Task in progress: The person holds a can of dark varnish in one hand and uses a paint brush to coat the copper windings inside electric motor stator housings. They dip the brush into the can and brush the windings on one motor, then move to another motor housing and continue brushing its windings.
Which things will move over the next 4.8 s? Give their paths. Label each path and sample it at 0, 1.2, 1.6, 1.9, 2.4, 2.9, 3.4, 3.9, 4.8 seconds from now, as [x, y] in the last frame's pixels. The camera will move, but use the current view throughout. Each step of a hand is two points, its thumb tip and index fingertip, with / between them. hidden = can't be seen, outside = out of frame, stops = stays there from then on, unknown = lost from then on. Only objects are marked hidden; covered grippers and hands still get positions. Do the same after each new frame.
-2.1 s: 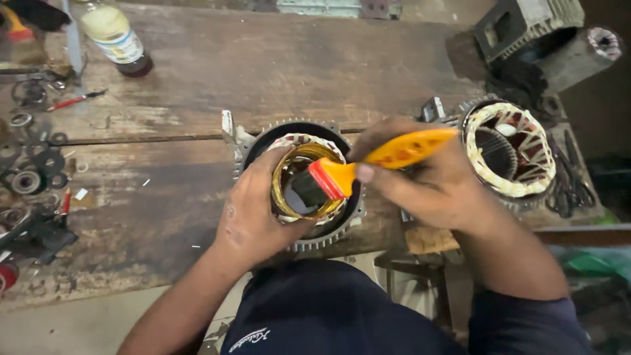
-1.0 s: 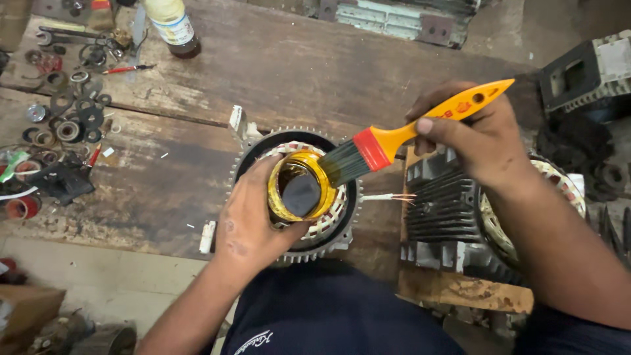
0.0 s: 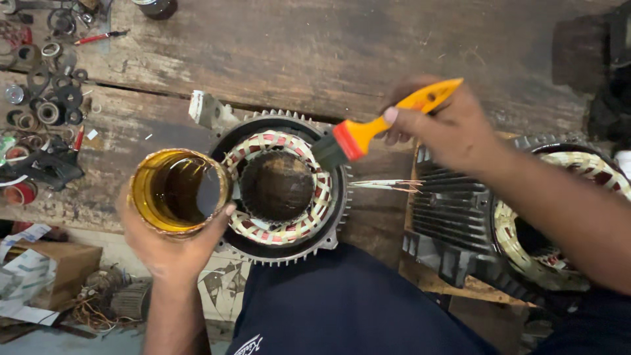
open amber varnish jar: [180, 191] [174, 190] [170, 193] [172, 192] [171, 190] [168, 188] [166, 188] [174, 184] [148, 176]
paint brush with orange handle and red band: [383, 123] [381, 201] [385, 224] [367, 250] [394, 241] [372, 204] [359, 215] [382, 212] [333, 125]
left hand: [230, 207]/[144, 173] [222, 208]/[139, 173] [219, 214]/[132, 173] [219, 213]/[135, 174] [217, 212]/[132, 174] [213, 208]/[131, 171] [213, 210]/[129, 175] [223, 206]/[141, 167] [174, 217]/[120, 126]
right hand: [392, 116]/[387, 111] [385, 209]/[386, 198] [391, 235]/[392, 218] [381, 260]/[382, 247] [403, 249]/[403, 239] [375, 226]/[382, 207] [360, 233]/[362, 214] [378, 210]/[379, 200] [337, 119]/[340, 108]

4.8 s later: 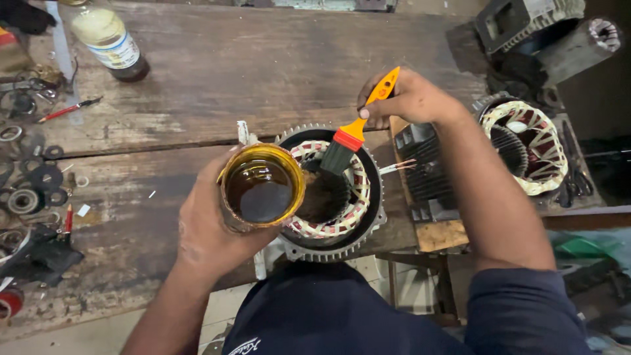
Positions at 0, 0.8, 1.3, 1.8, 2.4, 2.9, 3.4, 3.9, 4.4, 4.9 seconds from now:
open amber varnish jar: [261, 187] [261, 183] [264, 178] [314, 166] [307, 164] [300, 162] [263, 193] [260, 221] stops
paint brush with orange handle and red band: [361, 122] [373, 136] [399, 97] [401, 158] [385, 134] [422, 117] [387, 117] [365, 102] [354, 86] [327, 101]
left hand: [287, 219]/[232, 149] [285, 217]/[230, 148] [288, 212]/[236, 143] [319, 200]/[291, 128] [306, 197]/[278, 128] [303, 193]/[271, 128] [297, 212]/[229, 164] [293, 233]/[224, 197] [294, 238]/[223, 204] [292, 236]/[219, 206]
right hand: [366, 115]/[362, 108] [384, 131]/[375, 123] [410, 101]/[401, 89] [410, 175]/[407, 132] [393, 138]/[396, 122] [447, 109]/[449, 94] [403, 113]/[398, 103] [376, 99]/[371, 89] [363, 80]/[356, 73] [331, 96]/[322, 91]

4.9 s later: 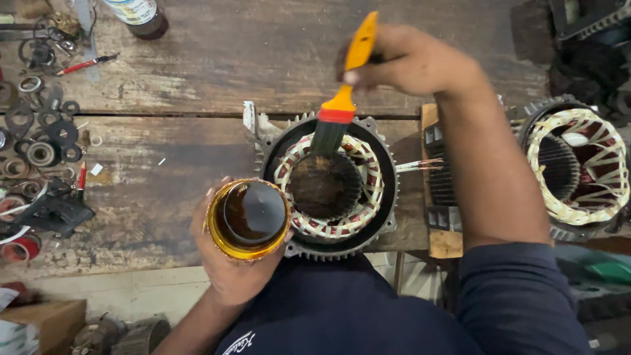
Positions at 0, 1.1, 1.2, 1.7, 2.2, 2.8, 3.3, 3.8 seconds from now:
open amber varnish jar: [249, 218] [172, 215] [179, 216] [177, 219] [178, 223] [184, 206] [186, 203] [192, 208]
paint brush with orange handle and red band: [346, 89] [366, 179] [360, 188] [367, 183] [408, 159] [414, 158] [407, 155] [389, 129]
left hand: [288, 234]/[209, 197] [221, 230]/[129, 202] [223, 230]/[137, 198] [221, 236]/[135, 201] [222, 240]/[136, 200] [227, 223]/[146, 181] [225, 222]/[144, 175] [229, 226]/[152, 176]
right hand: [350, 84]/[343, 76] [372, 198]/[369, 179] [366, 204]/[356, 190] [370, 190]/[373, 178] [416, 164]/[414, 149] [428, 165]/[433, 152] [418, 161]/[420, 152] [399, 124]/[398, 120]

